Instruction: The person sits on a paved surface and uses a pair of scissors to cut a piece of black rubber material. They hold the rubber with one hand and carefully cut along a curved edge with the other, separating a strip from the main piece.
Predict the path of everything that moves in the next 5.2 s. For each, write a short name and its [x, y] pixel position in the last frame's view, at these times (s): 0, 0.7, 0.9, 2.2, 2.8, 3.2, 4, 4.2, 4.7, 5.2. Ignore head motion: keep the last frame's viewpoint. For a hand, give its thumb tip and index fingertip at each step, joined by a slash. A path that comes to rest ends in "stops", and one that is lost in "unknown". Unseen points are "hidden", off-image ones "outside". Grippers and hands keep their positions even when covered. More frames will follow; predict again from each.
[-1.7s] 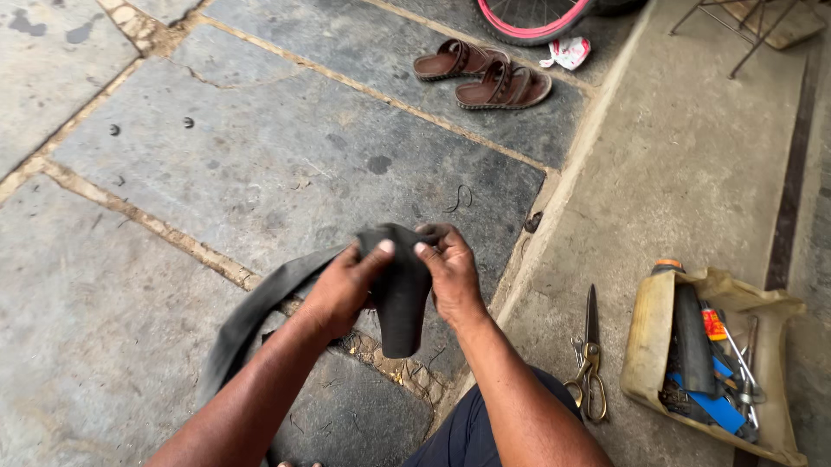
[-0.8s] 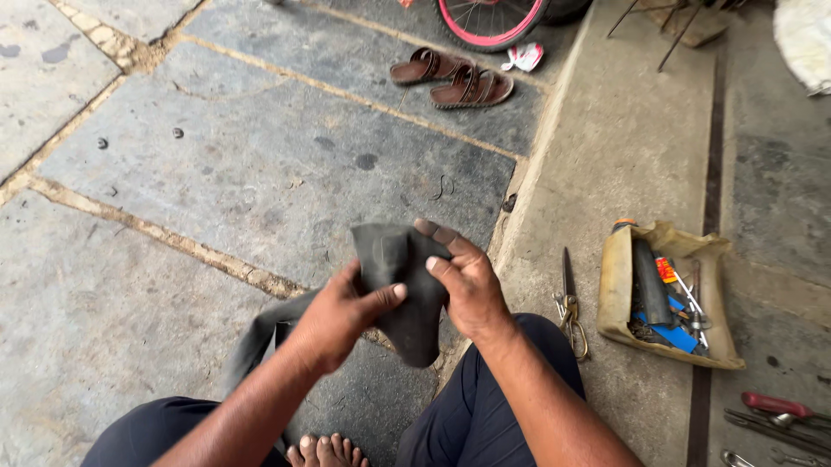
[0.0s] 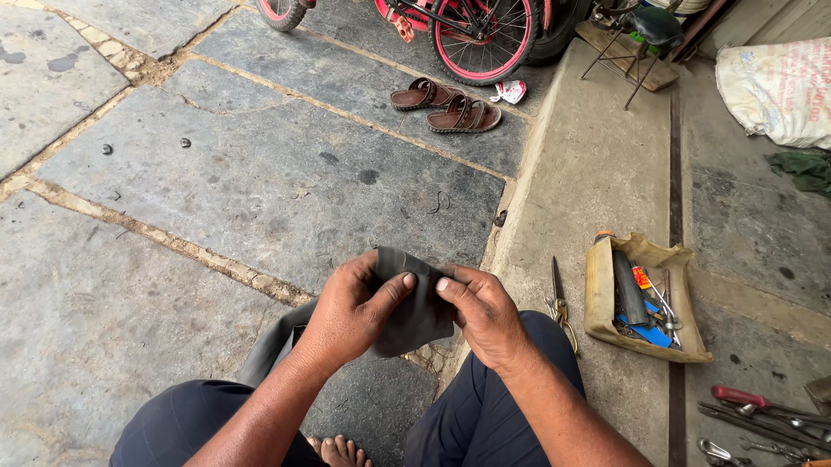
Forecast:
black rubber inner tube piece: [410, 309] [404, 317] [421, 350] [442, 277] [383, 294] [404, 290] [396, 276] [366, 248] [362, 238] [362, 231]
brass-handled scissors: [558, 306] [558, 306] [558, 306] [558, 306] [558, 306] [558, 306] [558, 306] [548, 286] [558, 303] [560, 312]
left hand: [410, 280]/[408, 277] [405, 292]/[406, 263] [392, 270]/[413, 285] [419, 302]/[428, 306] [357, 245]/[396, 257] [385, 262]/[392, 246] [379, 275]/[378, 264] [364, 265]/[355, 245] [358, 260]/[349, 246] [354, 254]/[345, 241]
right hand: [444, 283]/[425, 279] [435, 308]/[442, 261] [420, 316]/[418, 283] [467, 248]/[454, 243] [431, 299]/[415, 308] [457, 281]/[433, 272] [470, 274]/[471, 264] [548, 304]/[545, 290] [574, 327]/[570, 322] [561, 346]/[563, 344]

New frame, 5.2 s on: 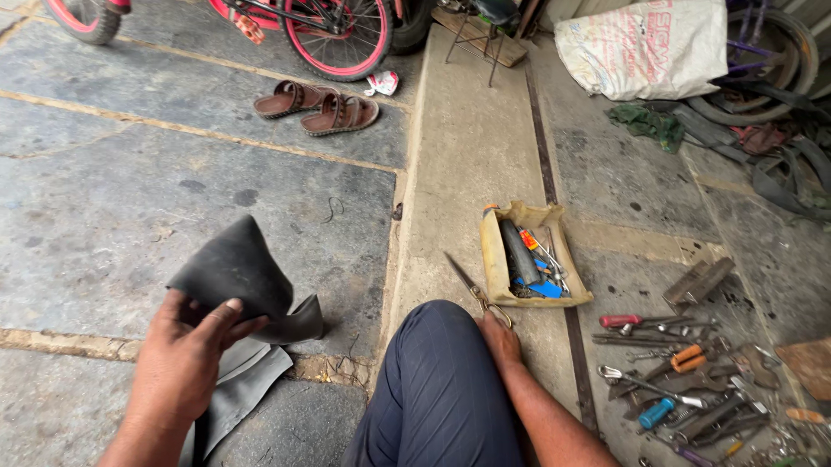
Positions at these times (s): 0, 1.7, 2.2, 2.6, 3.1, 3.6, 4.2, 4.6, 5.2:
black rubber inner tube piece: [236, 275] hidden [259, 280] [246, 295] [258, 282] [278, 289] [275, 298] [249, 251] [103, 390]
brass-handled scissors: [476, 292] [486, 288] [476, 299] [482, 284] [326, 408] [318, 396] [316, 403] [332, 388] [348, 372]
right hand: [480, 326]/[481, 323] [496, 314]/[498, 297] [488, 306]/[486, 306] [477, 309]/[489, 296] [340, 430]/[330, 409] [320, 425]/[338, 401] [323, 440]/[334, 411] [332, 422]/[346, 408] [343, 403]/[354, 392]

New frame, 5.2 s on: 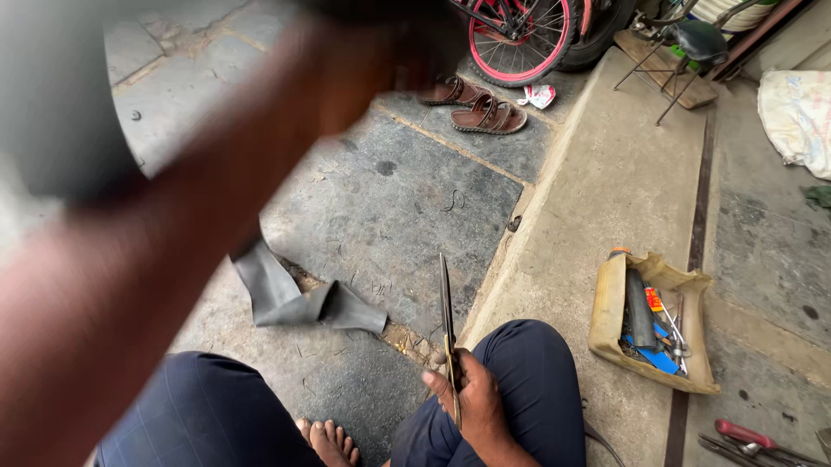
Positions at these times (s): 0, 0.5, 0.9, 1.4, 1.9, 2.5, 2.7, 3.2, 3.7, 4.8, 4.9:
black rubber inner tube piece: [266, 279] [344, 201] [387, 253] [400, 273] [419, 292] [420, 273] stops
brass-handled scissors: [449, 344] [457, 345] [425, 382] [424, 367] [429, 368] stops
left hand: [376, 221]/[373, 198] [323, 224]/[316, 209] [390, 272]/[386, 254] [406, 305]/[397, 265] [408, 297]/[415, 282] [410, 297]/[400, 254] [407, 297]/[398, 254] [408, 294]/[408, 255] [409, 295]/[406, 255] stops
right hand: [426, 372]/[436, 367] [432, 376]/[440, 374] [404, 417]/[411, 394] [403, 408]/[415, 390] [407, 404]/[420, 391] stops

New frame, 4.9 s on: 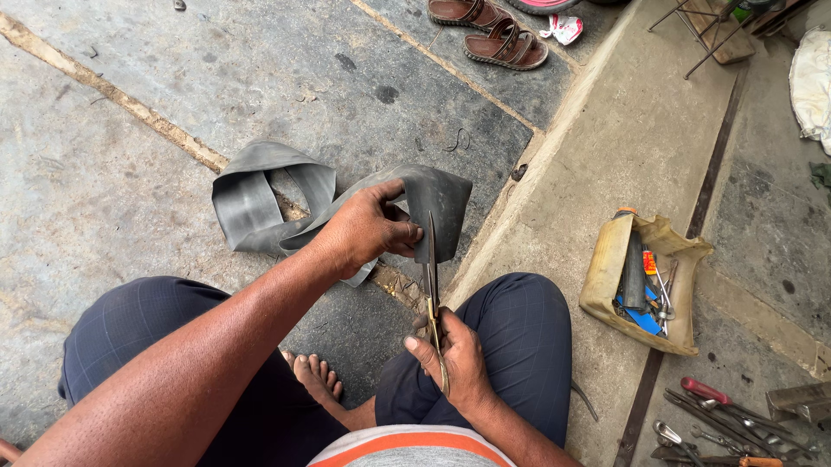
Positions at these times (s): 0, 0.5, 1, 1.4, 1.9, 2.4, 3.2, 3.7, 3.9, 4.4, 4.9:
black rubber inner tube piece: [428, 208] [426, 205] [426, 210] [436, 221] stops
left hand: [418, 231]/[412, 187] [414, 232]/[412, 189] [412, 233]/[416, 192] [420, 245]/[409, 201] [417, 236]/[415, 202] [416, 244]/[411, 204] [419, 243]/[416, 200] [419, 243]/[423, 211] [419, 242]/[421, 200] [416, 239]/[423, 206] [418, 244]/[424, 208]

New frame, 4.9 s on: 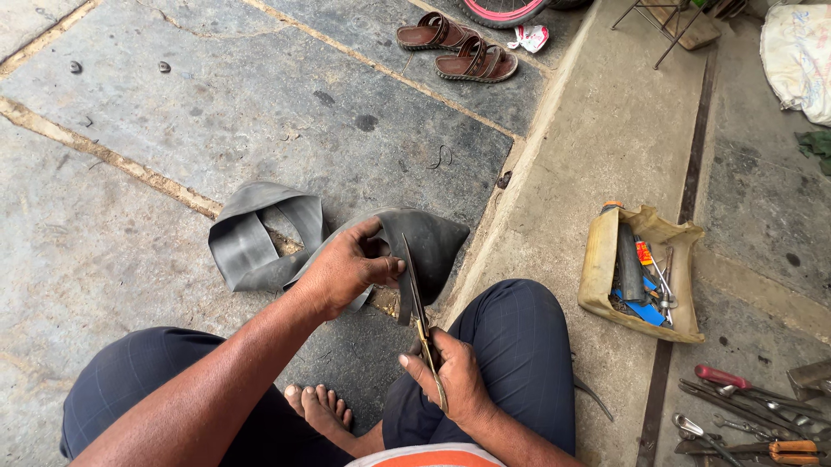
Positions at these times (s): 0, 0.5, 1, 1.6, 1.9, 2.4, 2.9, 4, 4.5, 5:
black rubber inner tube piece: [419, 244] [421, 247] [416, 244] [415, 246] [416, 249] [417, 253] [411, 236] [289, 280] [284, 273] [289, 271]
brass-handled scissors: [419, 322] [419, 318] [419, 318] [419, 318] [418, 322] [418, 319] [416, 305] [318, 340] stops
left hand: [400, 264]/[403, 228] [400, 265]/[398, 231] [397, 262]/[400, 226] [399, 262]/[401, 234] [391, 249]/[390, 232] [401, 261]/[400, 232] [394, 228]/[398, 212] [266, 293]/[257, 252] [263, 284]/[258, 253] [264, 280]/[259, 248]
right hand: [403, 359]/[414, 355] [402, 356]/[412, 351] [403, 357]/[414, 354] [402, 357]/[414, 352] [401, 358]/[413, 355] [403, 355]/[412, 351] [399, 340]/[411, 335] [310, 382]/[327, 372] [308, 375]/[323, 367] [308, 371]/[323, 366]

